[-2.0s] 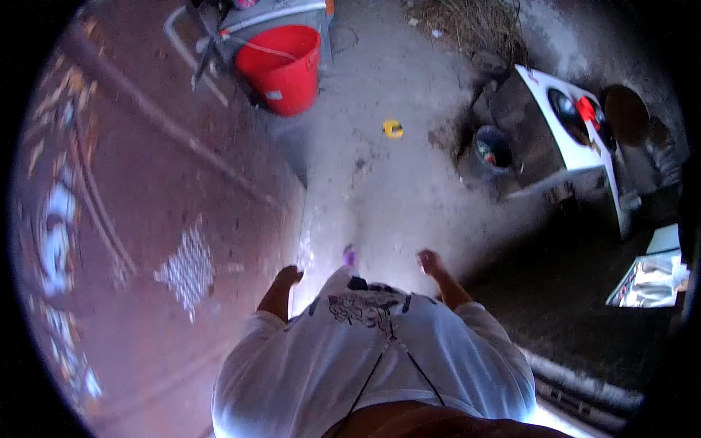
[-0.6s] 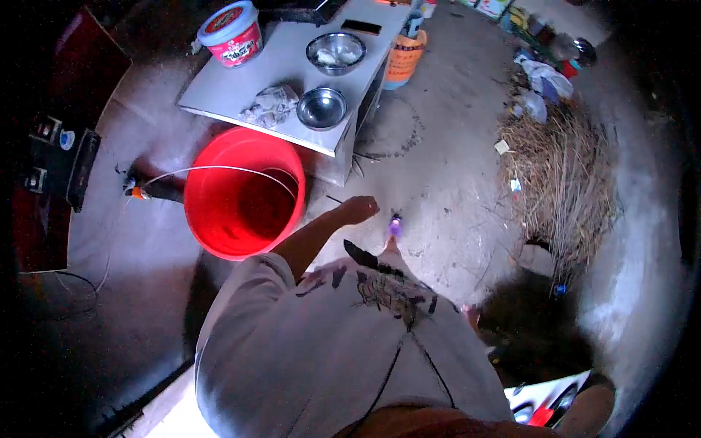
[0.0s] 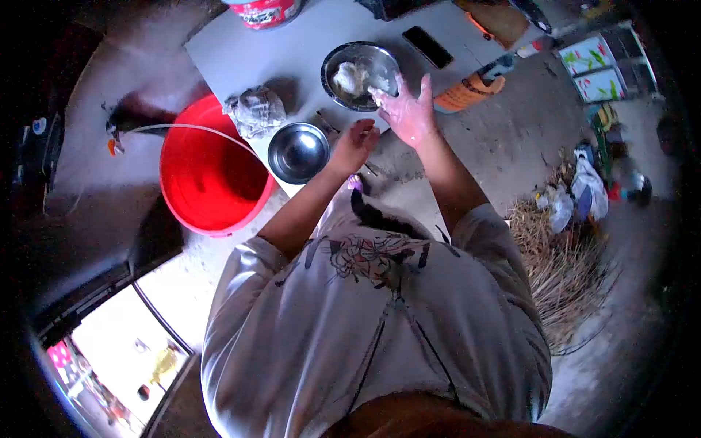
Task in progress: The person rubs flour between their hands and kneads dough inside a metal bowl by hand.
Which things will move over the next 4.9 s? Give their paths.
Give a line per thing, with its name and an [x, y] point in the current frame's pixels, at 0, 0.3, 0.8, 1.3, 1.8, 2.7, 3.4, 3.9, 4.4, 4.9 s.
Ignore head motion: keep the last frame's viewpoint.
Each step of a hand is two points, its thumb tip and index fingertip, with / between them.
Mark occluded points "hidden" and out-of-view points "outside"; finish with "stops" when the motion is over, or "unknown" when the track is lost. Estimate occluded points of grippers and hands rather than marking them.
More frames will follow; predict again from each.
left hand: [376, 130]/[375, 122] [378, 67]/[377, 68] [353, 58]/[363, 57] [344, 75]/[351, 70] [329, 74]/[352, 53] [346, 71]/[365, 76] [359, 78]/[355, 77] [327, 78]/[349, 52] [335, 73]/[344, 59] [350, 50]/[358, 40]
right hand: [429, 74]/[393, 72] [393, 39]/[369, 55] [379, 23]/[355, 52] [374, 38]/[351, 52] [361, 60]/[355, 65] [367, 66]/[353, 64] [357, 69]/[335, 54] [371, 34]/[347, 62] [368, 68]/[349, 63] [377, 43]/[344, 45]

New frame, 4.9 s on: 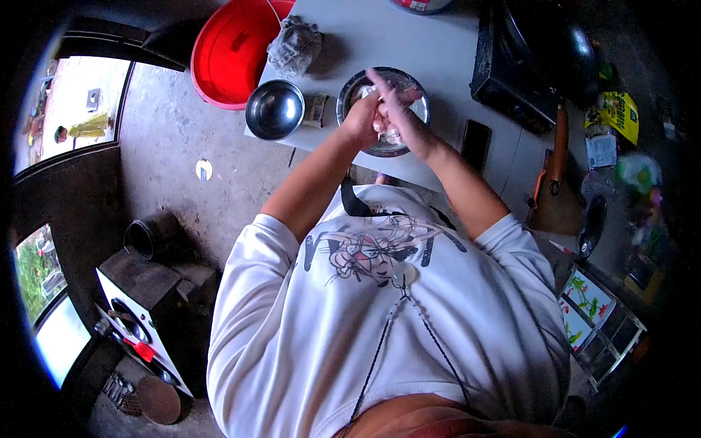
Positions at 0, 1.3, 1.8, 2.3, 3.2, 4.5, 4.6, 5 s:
left hand: [381, 85]/[403, 84] [382, 101]/[394, 95] [361, 86]/[388, 90] [355, 91]/[397, 96] [386, 118]/[394, 116] [389, 105]/[393, 107] [385, 103]/[389, 109] [390, 109]/[392, 113]
right hand: [385, 106]/[372, 77] [414, 86]/[386, 75] [414, 96]/[384, 95] [387, 93]/[382, 97] [430, 77]/[409, 66] [443, 97]/[394, 87] [439, 99]/[391, 92] [420, 100]/[406, 87]

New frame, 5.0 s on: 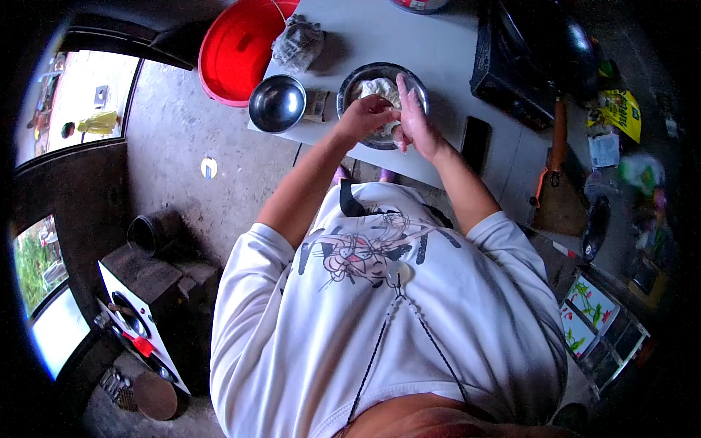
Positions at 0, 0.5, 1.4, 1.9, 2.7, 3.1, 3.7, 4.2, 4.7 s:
lump of white dough: [377, 91] [377, 91] [369, 100] [377, 96] [385, 104] [373, 108] [381, 107] [370, 108] [388, 111]
left hand: [386, 100]/[389, 104] [363, 84]/[390, 94] [350, 103]/[337, 98] [348, 98]/[339, 103] stops
right hand: [414, 88]/[402, 79] [379, 116]/[375, 100] [372, 98]/[372, 92] [381, 118]/[378, 112] [387, 126]/[385, 121] [395, 112]/[386, 110] [378, 125]/[375, 121] [365, 108]/[364, 92] [396, 122]/[393, 120]

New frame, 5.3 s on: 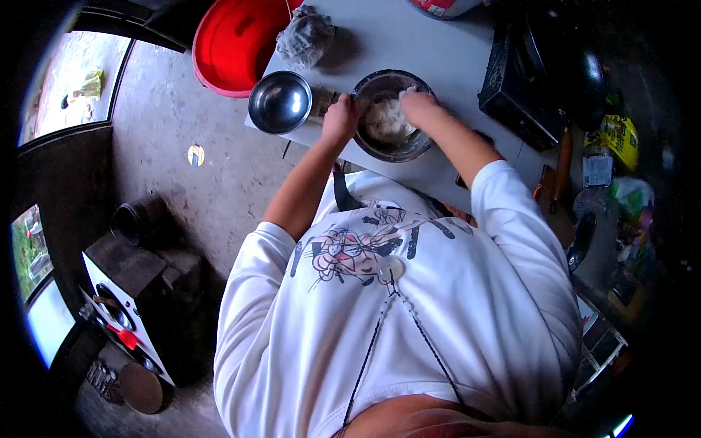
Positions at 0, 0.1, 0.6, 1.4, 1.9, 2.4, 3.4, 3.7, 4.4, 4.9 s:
lump of white dough: [390, 119] [389, 120] [387, 111] [386, 129] [382, 123] [403, 118] [404, 106] stops
right hand: [409, 106]/[406, 98] [410, 117]/[411, 107] [373, 115]/[375, 101] [388, 140]/[385, 136] [392, 120]/[385, 109] [402, 114]/[409, 102] [375, 129]/[371, 123] [376, 132]/[377, 123] [364, 99]/[354, 99] [366, 96]/[349, 99]

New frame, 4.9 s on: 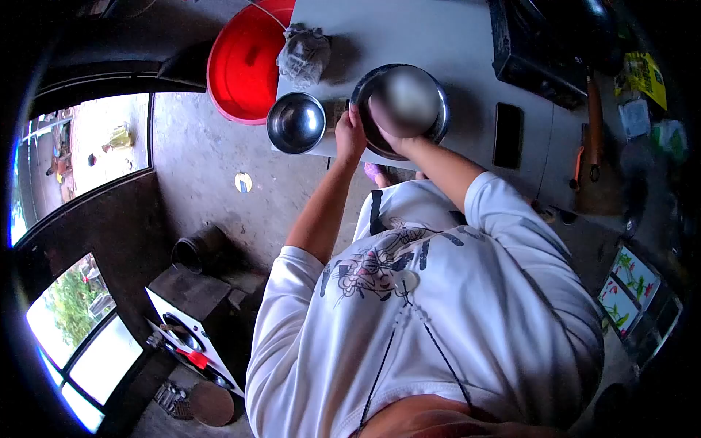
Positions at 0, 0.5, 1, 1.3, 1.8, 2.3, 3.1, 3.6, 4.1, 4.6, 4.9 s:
lump of white dough: [409, 97] [409, 97] [409, 97] [409, 97] [409, 97] [409, 97] [389, 106] [403, 112] [397, 124] [398, 104] [403, 99]
left hand: [354, 102]/[360, 111] [349, 107]/[359, 113] [353, 110]/[363, 120] [339, 109]/[362, 118] [338, 108]/[359, 119] [340, 121]/[368, 131] [351, 96]/[365, 113] [350, 95]/[364, 114] [354, 95]/[367, 109] [358, 114]/[375, 126] [369, 105]/[365, 119]
right hand: [373, 97]/[361, 103] [366, 106]/[352, 114] [365, 111]/[354, 107] [363, 106]/[362, 93] [371, 89]/[382, 61] [369, 133]/[367, 119] [401, 88]/[399, 79] [402, 133]/[398, 130] [382, 119]/[381, 102] [403, 95]/[407, 86] [387, 148]/[398, 151]

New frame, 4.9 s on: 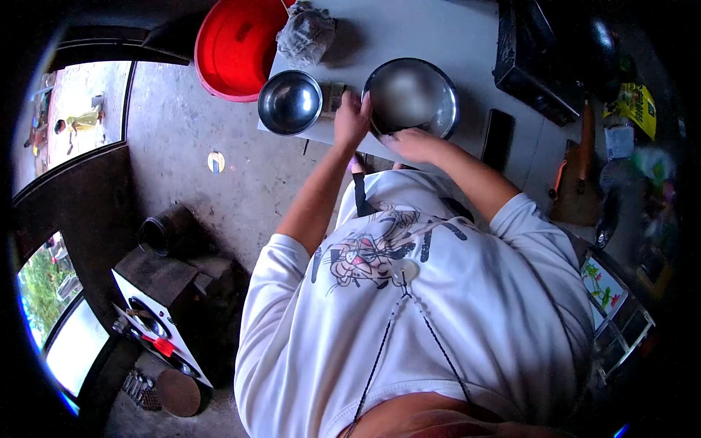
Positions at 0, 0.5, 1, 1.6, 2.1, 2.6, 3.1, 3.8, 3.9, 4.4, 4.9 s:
lump of white dough: [406, 94] [406, 94] [406, 94] [409, 96] [410, 104] [401, 116] [396, 113] [395, 114] [390, 110] [403, 134] [412, 110]
right hand: [385, 139]/[392, 143] [382, 122]/[384, 119] [383, 125]/[382, 118] [407, 127]/[397, 115] [417, 92]/[408, 78] [398, 121]/[397, 110] [399, 94]/[403, 94] [392, 124]/[396, 121] [389, 118]/[393, 114] [385, 118]/[380, 110] [405, 127]/[404, 112]

